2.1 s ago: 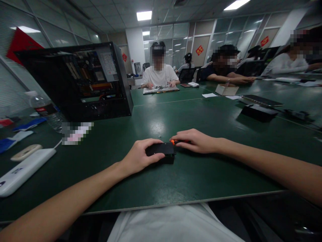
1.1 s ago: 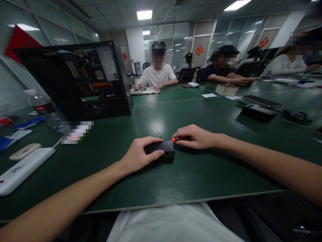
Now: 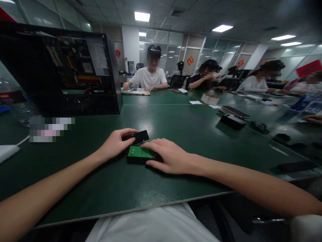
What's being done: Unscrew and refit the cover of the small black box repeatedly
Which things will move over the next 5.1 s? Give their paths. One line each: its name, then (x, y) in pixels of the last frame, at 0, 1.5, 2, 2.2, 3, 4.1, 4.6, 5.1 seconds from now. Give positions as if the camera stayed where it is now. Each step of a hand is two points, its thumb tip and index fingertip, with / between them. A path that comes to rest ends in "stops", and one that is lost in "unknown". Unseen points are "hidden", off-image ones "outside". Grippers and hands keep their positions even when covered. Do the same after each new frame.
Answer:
small black box: (141, 156) (255, 134) (250, 137) stops
flat black box cover: (136, 137) (152, 158) (153, 157) (171, 135) (239, 131) (237, 131) (235, 132) (230, 131)
left hand: (138, 139)/(140, 134) (149, 156)/(147, 156) (151, 157)/(147, 159) (154, 165)/(151, 159) (153, 166)/(153, 165) (152, 165)/(153, 166) (152, 165)/(153, 166) (150, 166)/(153, 167)
right hand: (148, 165)/(141, 148) (250, 129)/(257, 126) (147, 155)/(139, 159) (189, 138)/(181, 135) (260, 131)/(262, 130) (254, 129)/(252, 129) (250, 127)/(252, 128) (250, 127)/(246, 126)

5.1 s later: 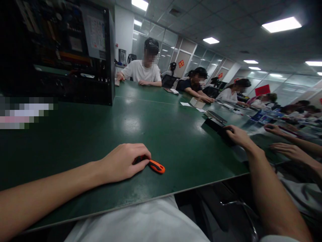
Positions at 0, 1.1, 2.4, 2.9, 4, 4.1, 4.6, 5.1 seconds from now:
orange and black screwdriver: (146, 160) (145, 157) (138, 130) (152, 116) (151, 123) (151, 124) (148, 133) (145, 133)
flat black box cover: (226, 132) (238, 136) stops
small black box: (213, 126) (216, 126) (137, 150) stops
flat black box cover: (215, 122) (217, 122) (137, 145) stops
left hand: (148, 161)/(151, 162) (143, 159)/(146, 157) (140, 133)/(142, 131) (145, 151)/(147, 143) (140, 157)/(146, 140) (137, 156)/(145, 139) (134, 157)/(138, 147) (134, 156)/(135, 148)
right hand: (227, 130)/(224, 129) (219, 125)/(221, 124) (154, 127)/(151, 123) (151, 97)/(153, 100) (147, 114)/(147, 116) (152, 117)/(143, 116) (150, 127)/(142, 127) (146, 128)/(139, 131)

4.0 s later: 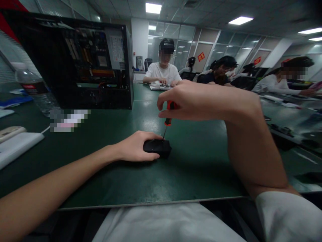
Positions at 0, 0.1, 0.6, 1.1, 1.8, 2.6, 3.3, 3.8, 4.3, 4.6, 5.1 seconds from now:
orange and black screwdriver: (168, 123) (168, 124) (164, 133) (161, 133) (160, 131) (160, 135) (161, 134) (158, 138) (153, 131) (154, 132) (158, 132)
left hand: (158, 157)/(164, 141) (155, 155)/(162, 139) (152, 156)/(156, 147) (153, 155)/(153, 148) (153, 155)/(155, 147) (152, 156)/(156, 146) (154, 152)/(157, 149) (155, 153)/(158, 149) (155, 147)/(154, 149) (157, 148)/(155, 148) (158, 143)/(155, 146)
right hand: (163, 115)/(163, 116) (168, 117)/(159, 117) (166, 127)/(158, 128) (161, 129)/(155, 131) (164, 128)/(157, 133) (160, 134)/(145, 135) (160, 133)/(149, 136) (152, 133)/(147, 134) (145, 136)/(135, 122) (155, 119)/(151, 117) (156, 124)/(161, 119)

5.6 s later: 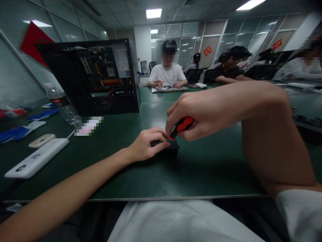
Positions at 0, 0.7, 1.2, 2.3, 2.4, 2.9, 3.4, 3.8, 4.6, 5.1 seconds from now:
orange and black screwdriver: (173, 135) (191, 123) (190, 122) (188, 142) (188, 141) (186, 140) (185, 141) (185, 142) (183, 136) (181, 136)
left hand: (169, 144)/(166, 148) (175, 150)/(174, 140) (174, 150)/(174, 140) (175, 150)/(175, 140) (174, 149)/(175, 140) (174, 150)/(176, 141) (175, 150)/(175, 140) (174, 150)/(175, 141) (175, 154)/(176, 142) (170, 149)/(169, 141)
right hand: (181, 134)/(173, 138) (188, 124)/(194, 125) (193, 124)/(189, 125) (192, 146)/(182, 144) (191, 145)/(182, 143) (189, 144)/(182, 143) (188, 143)/(181, 142) (188, 144)/(181, 144) (185, 141)/(181, 139) (183, 140)/(179, 138)

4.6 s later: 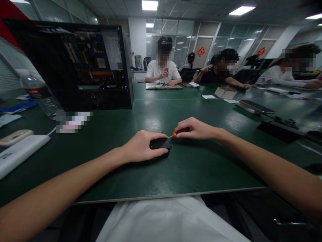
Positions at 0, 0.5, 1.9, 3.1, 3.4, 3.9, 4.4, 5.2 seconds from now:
orange and black screwdriver: (175, 134) (173, 134) (169, 133) (169, 131) (160, 130) (160, 130) (160, 130) (160, 142)
small black box: (159, 148) (158, 147) (159, 145) (155, 145) (154, 145) (217, 100) (227, 105) (244, 115)
flat black box cover: (159, 143) (157, 141) (158, 139) (142, 134) (143, 134) (143, 139) (141, 139) (137, 132)
left hand: (167, 152)/(169, 140) (162, 147)/(162, 139) (162, 145)/(165, 135) (146, 126)/(147, 123) (142, 133)/(139, 131) (144, 133)/(141, 134) (140, 134)/(137, 136) (134, 128)/(131, 132)
right hand: (177, 139)/(174, 137) (175, 138)/(171, 136) (170, 138)/(165, 136) (169, 136)/(166, 132) (158, 156)/(151, 139) (215, 103)/(218, 96) unknown

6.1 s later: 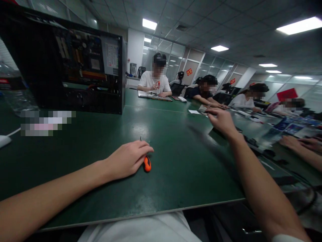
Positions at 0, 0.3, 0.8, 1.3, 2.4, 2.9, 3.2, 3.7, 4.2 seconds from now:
orange and black screwdriver: (145, 157) (147, 157) (147, 158) (147, 158) (147, 159) (149, 160) (151, 154) (134, 130) (142, 134)
small black box: (249, 151) (249, 151) (249, 151) (249, 151) (249, 151) (249, 151) (218, 144) (188, 138) (151, 158)
flat black box cover: (250, 147) (250, 147) (250, 147) (250, 147) (250, 147) (250, 147) (219, 139) (188, 132) (152, 153)
flat black box cover: (209, 113) (225, 123) (222, 127) (222, 127) (222, 128) stops
left hand: (145, 155)/(153, 153) (146, 159)/(152, 161) (146, 159)/(152, 161) (146, 159)/(152, 161) (145, 159)/(151, 162) (148, 161)/(154, 162) (150, 157)/(155, 153) (141, 133)/(145, 125) (145, 138)/(150, 134)
right hand: (208, 115)/(204, 113) (226, 126)/(229, 124) (221, 131)/(223, 128) (220, 131)/(223, 129) (223, 132)/(224, 130) (241, 133)/(246, 136) unknown

